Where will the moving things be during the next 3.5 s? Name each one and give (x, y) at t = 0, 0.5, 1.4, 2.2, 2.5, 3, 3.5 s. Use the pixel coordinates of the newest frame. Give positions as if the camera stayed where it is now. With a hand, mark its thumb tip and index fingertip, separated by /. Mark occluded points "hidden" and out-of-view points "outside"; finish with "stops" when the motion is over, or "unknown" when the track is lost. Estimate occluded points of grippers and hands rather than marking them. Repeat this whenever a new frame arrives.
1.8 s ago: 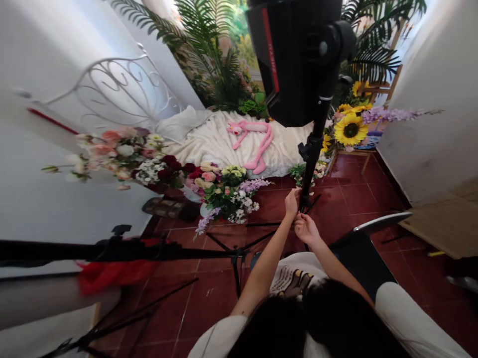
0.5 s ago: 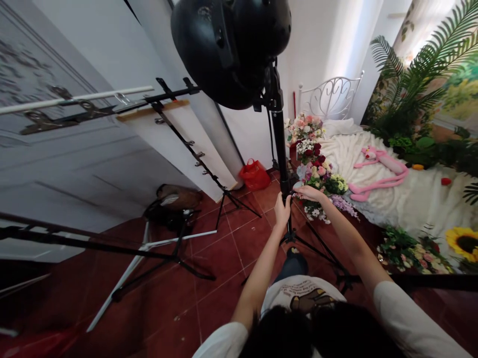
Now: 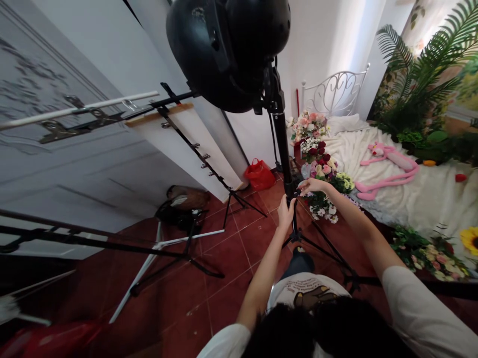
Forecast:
black LED light with red stripe on tripod stand: (441, 288) (441, 288) (441, 288) (441, 288) (441, 288) (441, 288) outside
black dome lamp on tripod stand: (282, 144) (282, 145) (281, 124) (282, 126) (283, 130) (290, 167) (290, 167)
left hand: (294, 199)/(292, 195) (295, 199)/(292, 196) (290, 193)/(289, 188) (291, 195)/(290, 189) (296, 217)/(291, 210) (363, 237)/(363, 231) (436, 287)/(435, 286)
right hand: (302, 196)/(299, 191) (302, 192)/(297, 192) (296, 182)/(292, 177) (293, 188)/(295, 189) (309, 199)/(307, 200) (374, 266)/(369, 265) (433, 308)/(417, 315)

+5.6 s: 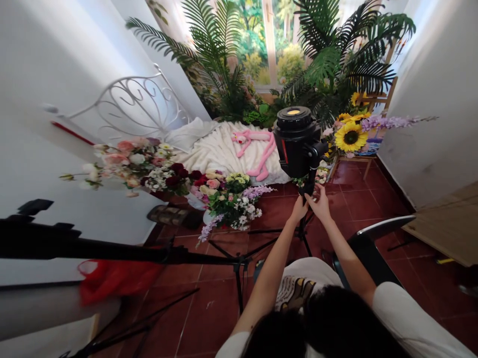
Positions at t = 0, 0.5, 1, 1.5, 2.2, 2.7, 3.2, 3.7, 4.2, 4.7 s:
black LED light with red stripe on tripod stand: (311, 171) (311, 169) (311, 169) (311, 168) (301, 166) stops
black dome lamp on tripod stand: (60, 246) (60, 246) (60, 246) (60, 246) (60, 246) outside outside outside outside outside
left hand: (309, 200)/(309, 194) (310, 198)/(310, 196) (310, 198)/(309, 198) (311, 198)/(309, 199) (201, 241)/(210, 244) (153, 260)/(156, 253) (154, 260)/(157, 252) (155, 260)/(158, 251) (156, 260)/(157, 252) (158, 259)/(153, 254)
right hand: (307, 195)/(312, 185) (314, 208)/(310, 216) (313, 207)/(311, 212) (308, 212)/(313, 211) (268, 213)/(271, 213) unknown

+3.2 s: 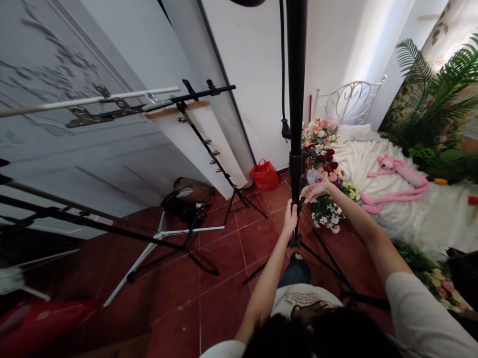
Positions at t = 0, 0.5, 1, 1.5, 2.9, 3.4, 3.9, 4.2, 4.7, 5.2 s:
black LED light with red stripe on tripod stand: (465, 276) (465, 276) (465, 276) (465, 276) (465, 276) (465, 276) outside outside outside outside
black dome lamp on tripod stand: (297, 129) (296, 132) (297, 134) (296, 153) (296, 165) (308, 194) stops
left hand: (295, 203)/(297, 199) (295, 204)/(297, 199) (296, 205)/(296, 199) (296, 206)/(295, 198) (299, 223)/(297, 219) (381, 263)/(383, 269) (439, 314)/(436, 323) (434, 311)/(435, 323) (428, 302)/(427, 314) unknown
right hand: (307, 202)/(304, 199) (305, 206)/(303, 199) (283, 162)/(289, 160) (288, 194)/(292, 193) unknown

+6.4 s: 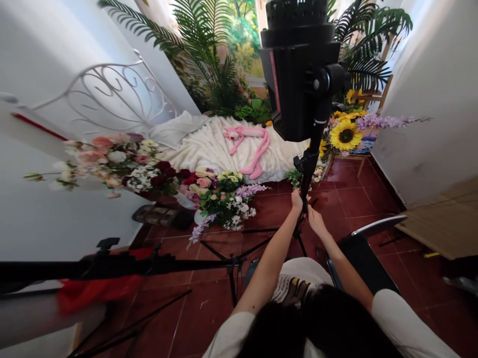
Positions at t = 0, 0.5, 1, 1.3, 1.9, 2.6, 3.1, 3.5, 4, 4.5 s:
black LED light with red stripe on tripod stand: (314, 142) (315, 143) (295, 197) stops
black dome lamp on tripod stand: (82, 268) (82, 268) (82, 268) (82, 268) outside outside outside outside outside outside
right hand: (307, 206)/(306, 216) (305, 214)/(310, 217) (263, 223)/(268, 228) (200, 251)/(207, 255) (150, 252)/(152, 250) (148, 266)/(139, 263) unknown

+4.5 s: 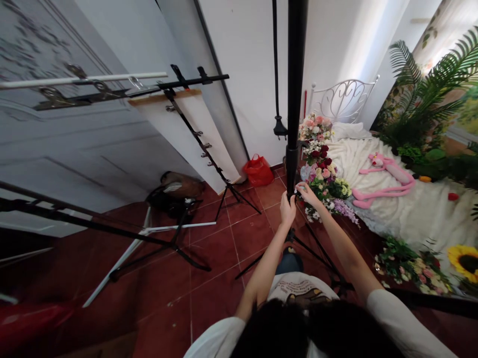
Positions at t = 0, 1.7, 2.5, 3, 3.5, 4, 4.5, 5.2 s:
black LED light with red stripe on tripod stand: (444, 303) outside outside outside outside outside outside (454, 271)
black dome lamp on tripod stand: (293, 127) (295, 168) stops
left hand: (292, 196)/(291, 191) (432, 282)/(430, 307) (427, 282)/(427, 302) unknown
right hand: (296, 187)/(298, 187) (413, 317)/(400, 320) outside (425, 291)/(447, 294) (424, 307)/(446, 316) (406, 316)/(404, 328) (393, 309)/(396, 322) (304, 197)/(302, 200)

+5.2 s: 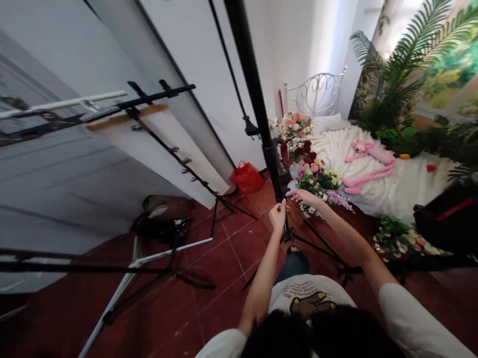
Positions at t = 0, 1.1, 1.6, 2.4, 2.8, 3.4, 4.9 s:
black LED light with red stripe on tripod stand: (450, 244) (450, 244) (450, 244) (450, 244) (450, 244) (450, 244) outside
black dome lamp on tripod stand: (263, 124) (266, 127) (266, 129) (268, 143) (269, 145) (273, 161) (273, 161)
left hand: (285, 201)/(288, 209) (279, 195)/(279, 192) (281, 196)/(277, 191) (279, 197)/(277, 191) (279, 197)/(277, 190) (310, 227)/(309, 225) (404, 255)/(401, 263)
right hand: (292, 192)/(291, 196) (282, 198)/(279, 188) (258, 161)/(272, 141) (286, 186)/(286, 186) (283, 187)/(286, 186) (323, 224)/(320, 230) (402, 251)/(403, 255)

